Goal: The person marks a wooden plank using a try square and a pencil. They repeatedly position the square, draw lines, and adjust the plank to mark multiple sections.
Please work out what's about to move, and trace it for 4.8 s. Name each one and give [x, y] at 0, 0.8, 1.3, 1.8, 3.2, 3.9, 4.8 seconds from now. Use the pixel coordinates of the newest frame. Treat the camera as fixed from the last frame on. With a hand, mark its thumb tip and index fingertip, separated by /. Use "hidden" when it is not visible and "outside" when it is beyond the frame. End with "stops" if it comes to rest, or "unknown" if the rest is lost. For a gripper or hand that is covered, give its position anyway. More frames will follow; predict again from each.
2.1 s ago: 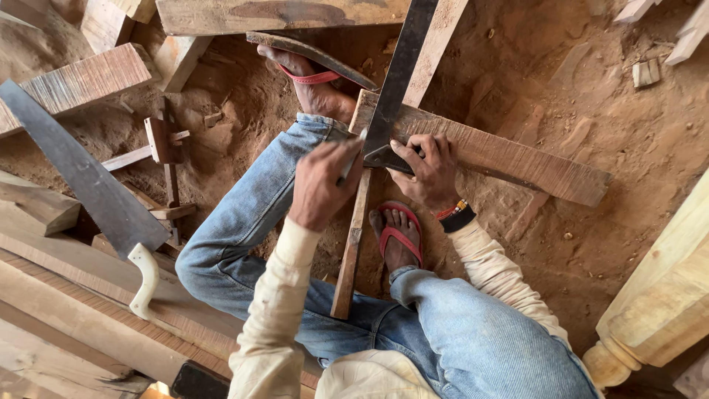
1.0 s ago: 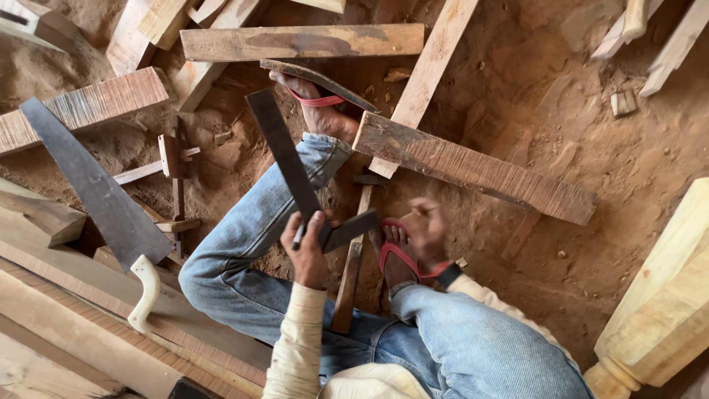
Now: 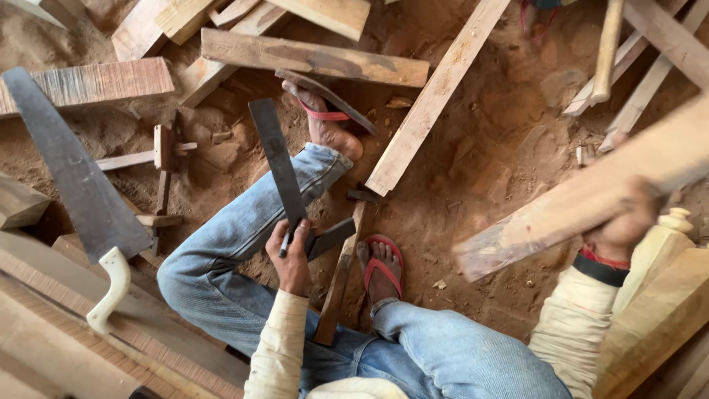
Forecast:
brown wooden plank: [593, 194] [481, 169] [490, 168] [468, 174] [478, 173] stops
black metal try square: [288, 188] [264, 184] [170, 216] hidden [301, 201] stops
light blue pencil: [285, 243] [269, 234] [28, 214] hidden [394, 226] [379, 272] hidden
white tape measure: hidden hidden hidden [292, 172] [292, 172] [330, 160] [382, 211]
left hand: [306, 222]/[309, 221] [293, 209]/[289, 206] [150, 192]/[109, 166] unknown
right hand: [620, 184]/[649, 148] [462, 181]/[469, 141] [465, 182]/[473, 138] [495, 222]/[505, 197] [380, 218]/[378, 204] [380, 263]/[367, 254] [415, 268]/[405, 251]

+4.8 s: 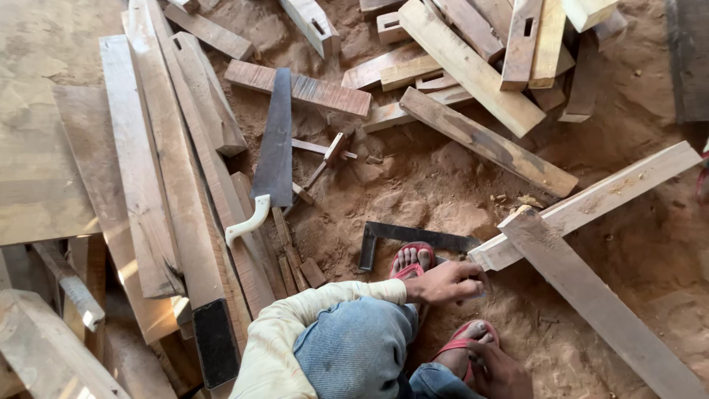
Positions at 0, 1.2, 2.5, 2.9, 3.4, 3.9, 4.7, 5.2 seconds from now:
white tape measure: [474, 279] [485, 276] [471, 195] [471, 194] [472, 194] [476, 199] [486, 211] [491, 214]
left hand: [478, 291]/[483, 285] [486, 292]/[496, 264] [458, 192]/[460, 190] [461, 192]/[461, 190] [466, 194]/[465, 192] [492, 209]/[486, 199] [497, 216]/[490, 215] [501, 217]/[490, 218]
right hand: [475, 359]/[473, 336] [545, 315]/[542, 323] [703, 387]/[706, 394] [700, 388]/[704, 395] [704, 379]/[704, 388] [702, 394]/outside outside outside

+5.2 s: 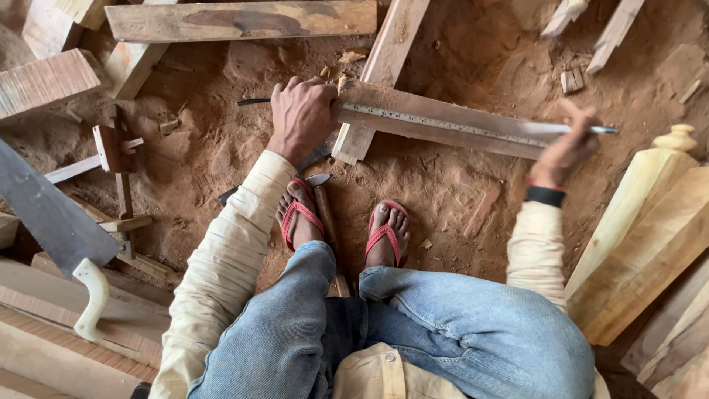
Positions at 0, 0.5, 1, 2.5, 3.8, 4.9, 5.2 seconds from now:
brown wooden plank: [452, 122] [452, 122] [452, 122] [452, 122] [452, 122] [457, 121] [436, 131]
black metal try square: [316, 155] [316, 155] [316, 155] [316, 155] [316, 155] [200, 139] [193, 122]
light blue pencil: [576, 130] [411, 122] [404, 124] [398, 127] [341, 194] [165, 169] [154, 155]
white tape measure: [321, 104] [322, 103] [323, 104] [317, 101] [256, 177] stops
left hand: [335, 97]/[328, 104] [332, 99]/[327, 105] [333, 98]/[324, 107] [326, 104]/[322, 102] [336, 178]/[339, 165] [193, 175]/[189, 167] [197, 151]/[189, 147]
right hand: [595, 107]/[566, 102] [392, 119]/[392, 117] [381, 120]/[379, 113] [372, 121]/[370, 113] [338, 217]/[354, 214] [438, 148]/[442, 96] [415, 156]/[427, 107]

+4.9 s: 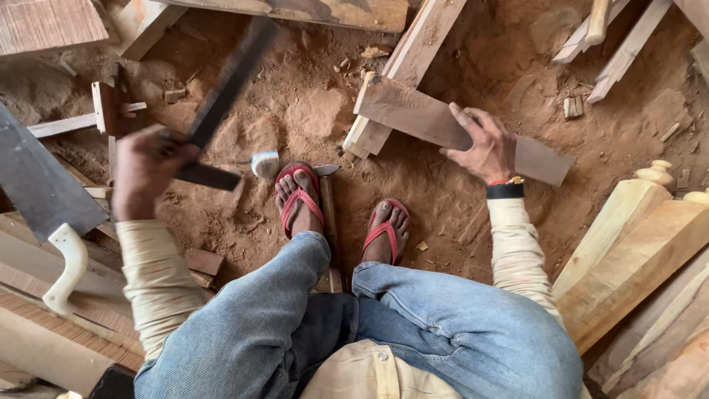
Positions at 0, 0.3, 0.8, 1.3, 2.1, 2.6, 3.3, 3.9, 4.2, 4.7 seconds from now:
brown wooden plank: [465, 131] [446, 138] [450, 142] stops
black metal try square: [216, 111] [219, 92] [400, 104] [391, 93] [387, 93] [389, 92] [389, 89] [387, 88] [392, 94] [576, 99]
light blue pencil: [166, 139] [164, 120] [348, 129] [292, 107] [322, 112] [350, 93] [374, 92] [381, 84] [373, 76] [360, 63]
left hand: [195, 149]/[191, 141] [210, 123]/[201, 118] [372, 134]/[368, 128] [312, 100]/[306, 81] [303, 87]/[329, 99] [351, 96]/[353, 84] [380, 97]/[378, 93] [385, 101]/[385, 84] [343, 147]/[342, 130] [342, 92]/[358, 74]
right hand: [442, 155]/[453, 105] [421, 160]/[441, 112] [370, 184]/[391, 151] [382, 153]/[393, 127] [381, 153]/[391, 126] [378, 152]/[390, 125] [376, 152]/[389, 123] [376, 152]/[389, 123] [385, 155]/[400, 132] [578, 156]/[570, 136]

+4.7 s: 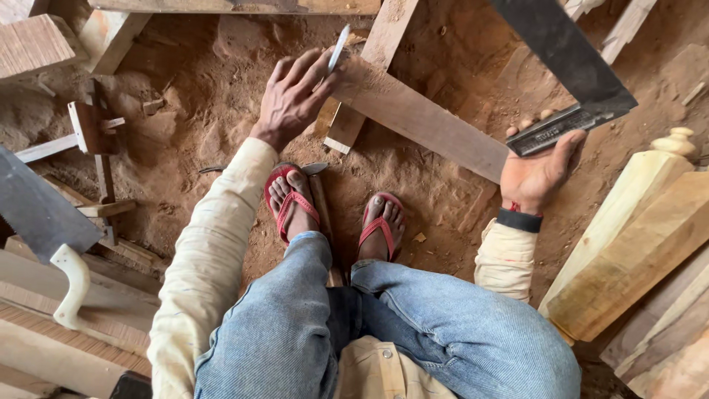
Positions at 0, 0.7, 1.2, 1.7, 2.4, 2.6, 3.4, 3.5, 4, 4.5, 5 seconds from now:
brown wooden plank: [441, 131] [438, 140] [446, 146] [452, 148] [453, 146] [452, 146] [453, 147] [453, 147] [456, 132] [459, 132] [462, 133]
black metal try square: [578, 69] [384, 138] [362, 154] [364, 155] [364, 153] [363, 152] [365, 152] [365, 151] [373, 136] [379, 129] [373, 125]
light blue pencil: [337, 52] [331, 79] [338, 84] [337, 87] [337, 78] [340, 116] [359, 137] [353, 152] [337, 61] [334, 72] [329, 79]
left hand: [322, 85]/[336, 65] [330, 124]/[338, 98] [336, 129]/[344, 102] [335, 137]/[344, 105] [332, 132]/[341, 98] [337, 151]/[346, 123] [349, 173]/[356, 145] [346, 181]/[353, 156] [354, 112]/[348, 71] [356, 113]/[345, 80] [354, 114]/[341, 78]
right hand: [579, 136]/[572, 112] [439, 99]/[430, 89] [389, 131]/[406, 98] [385, 138]/[402, 100] [386, 136]/[403, 99] [385, 135]/[403, 97] [384, 135]/[403, 99] [383, 135]/[403, 98] [403, 101]/[413, 71] [406, 99]/[415, 77] [386, 112]/[404, 72]

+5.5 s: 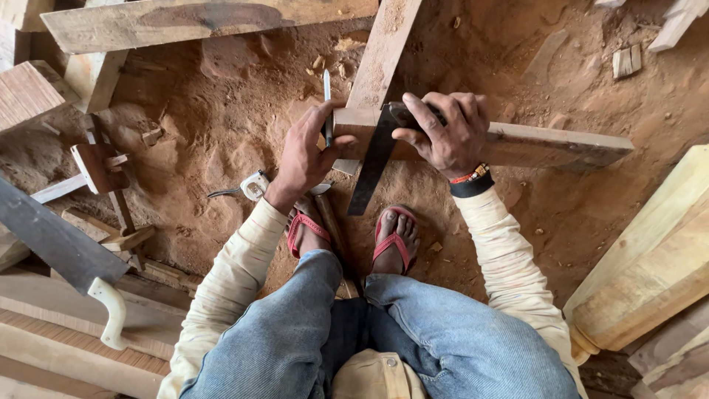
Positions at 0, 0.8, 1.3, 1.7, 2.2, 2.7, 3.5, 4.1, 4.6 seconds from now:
brown wooden plank: [482, 142] [478, 135] [479, 132] [479, 131] [478, 131] [475, 131] [475, 139] [460, 131] [471, 129]
black metal try square: [377, 150] [377, 144] [376, 142] [377, 141] [377, 138] [378, 137] [368, 110] [219, 101] [244, 134]
light blue pencil: [328, 100] [327, 98] [335, 121] [361, 146] [364, 115] [335, 116] [284, 118] [182, 130] [187, 126]
left hand: [355, 140]/[340, 102] [354, 122]/[338, 92] [341, 120]/[343, 103] [367, 160]/[353, 170] [365, 132]/[366, 126] [363, 122]/[367, 104] [333, 179]/[308, 140] [228, 167]/[213, 145] [240, 156]/[211, 132]
right hand: [392, 134]/[408, 92] [394, 108]/[408, 68] [393, 101]/[405, 62] [389, 97]/[404, 57] [390, 95]/[405, 55] [390, 93]/[405, 51] [404, 77]/[425, 54] [422, 146]/[436, 87] [447, 149]/[439, 85]

